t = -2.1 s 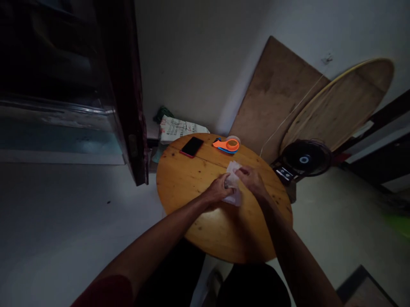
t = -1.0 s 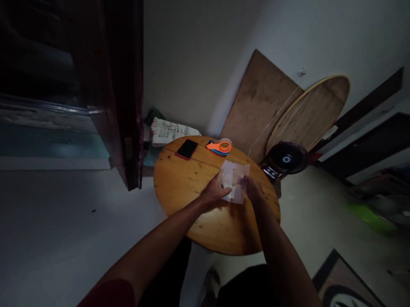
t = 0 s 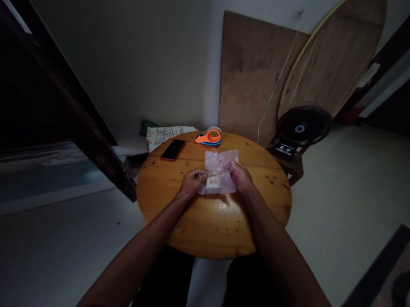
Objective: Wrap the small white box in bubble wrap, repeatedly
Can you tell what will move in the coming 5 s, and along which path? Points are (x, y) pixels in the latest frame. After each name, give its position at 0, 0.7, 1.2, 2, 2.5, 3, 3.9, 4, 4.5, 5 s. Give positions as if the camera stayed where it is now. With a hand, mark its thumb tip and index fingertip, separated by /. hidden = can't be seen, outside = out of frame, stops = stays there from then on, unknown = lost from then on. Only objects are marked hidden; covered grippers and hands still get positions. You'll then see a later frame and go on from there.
small white box: (213, 182) (214, 183) (214, 183) (214, 183) (214, 183) (214, 183) (214, 183) (214, 183) (251, 181) (255, 183)
clear bubble wrap sheet: (219, 172) (215, 174) (214, 174) (215, 174) (216, 184) (215, 180) (214, 186) stops
left hand: (206, 175)/(206, 176) (196, 172)/(193, 163) unknown
right hand: (231, 161)/(227, 165) (232, 166)/(231, 165) (235, 164)/(233, 164) (235, 165)/(233, 165) (235, 167)/(233, 165) (235, 168)/(233, 166) (227, 172)/(226, 167) (220, 182)/(219, 171) (252, 181)/(258, 179) (215, 185)/(210, 175)

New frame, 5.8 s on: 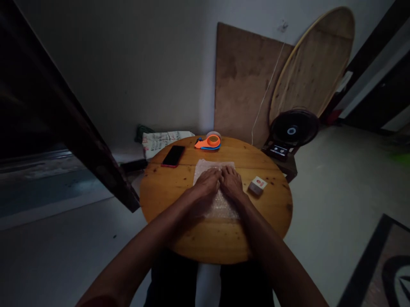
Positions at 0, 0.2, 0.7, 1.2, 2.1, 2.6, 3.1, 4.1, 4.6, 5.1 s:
small white box: (258, 186) (258, 186) (258, 186) (258, 186) (258, 186) (258, 186) (258, 186) (254, 186) (208, 187) (215, 193)
left hand: (218, 183)/(223, 175) (218, 177)/(213, 168) (213, 177)/(204, 166) (211, 176)/(203, 166) (208, 173)/(198, 164) (216, 193)/(211, 178) (225, 205)/(220, 184) (225, 207)/(220, 185) unknown
right hand: (220, 176)/(221, 170) (221, 177)/(222, 170) (219, 176)/(224, 169) (223, 176)/(225, 172) (223, 177)/(227, 169) (224, 177)/(227, 170) (228, 176)/(227, 170) (256, 189)/(260, 184) (207, 195)/(207, 181) (214, 195)/(211, 188)

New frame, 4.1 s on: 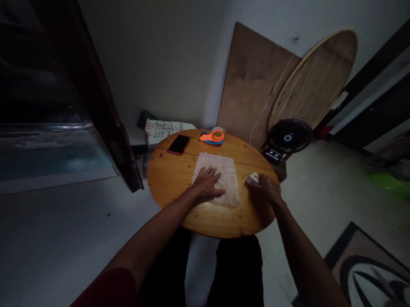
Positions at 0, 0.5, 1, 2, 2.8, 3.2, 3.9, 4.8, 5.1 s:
small white box: (252, 180) (218, 172) (222, 178) stops
right hand: (254, 183)/(257, 179) (217, 178)/(216, 167) (220, 180)/(218, 174) (222, 186)/(222, 173) (222, 183)/(221, 169) stops

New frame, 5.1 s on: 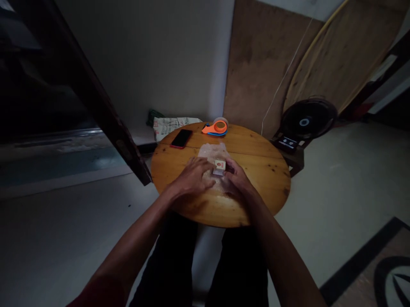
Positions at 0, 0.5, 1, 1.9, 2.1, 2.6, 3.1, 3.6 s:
clear bubble wrap sheet: (214, 169) (215, 169) (218, 162) (220, 160) (218, 161) (220, 162) (220, 162) (216, 161)
left hand: (211, 180)/(216, 168) (211, 188)/(215, 187) (213, 166)/(216, 167) (220, 165)/(217, 163) (221, 165)/(216, 165) (219, 166)/(216, 166) (218, 167)/(219, 160) (219, 165)/(220, 160)
right hand: (223, 173)/(222, 159) (228, 166)/(227, 159) (235, 161)/(231, 156) (230, 165)/(229, 166) (229, 165)/(229, 166) (228, 167)/(229, 167) (230, 165)/(232, 169) (224, 169)/(221, 167)

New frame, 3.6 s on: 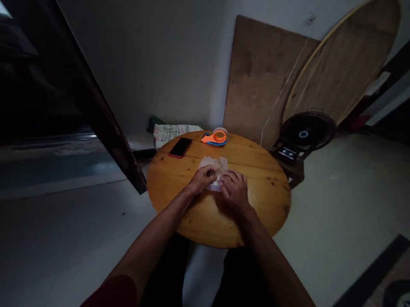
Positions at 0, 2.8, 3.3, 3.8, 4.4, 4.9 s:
small white box: (217, 182) hidden hidden (224, 183) (226, 184) hidden
clear bubble wrap sheet: (215, 173) (218, 171) (219, 170) (224, 173) (226, 174) (223, 173)
left hand: (218, 177)/(218, 172) (213, 175)/(212, 175) (215, 181)/(217, 181) (217, 185)/(222, 182) stops
right hand: (222, 182)/(219, 180) (218, 184)/(215, 179) (221, 185)/(222, 173) (233, 182)/(228, 175) (234, 181)/(245, 174) (231, 186)/(236, 185)

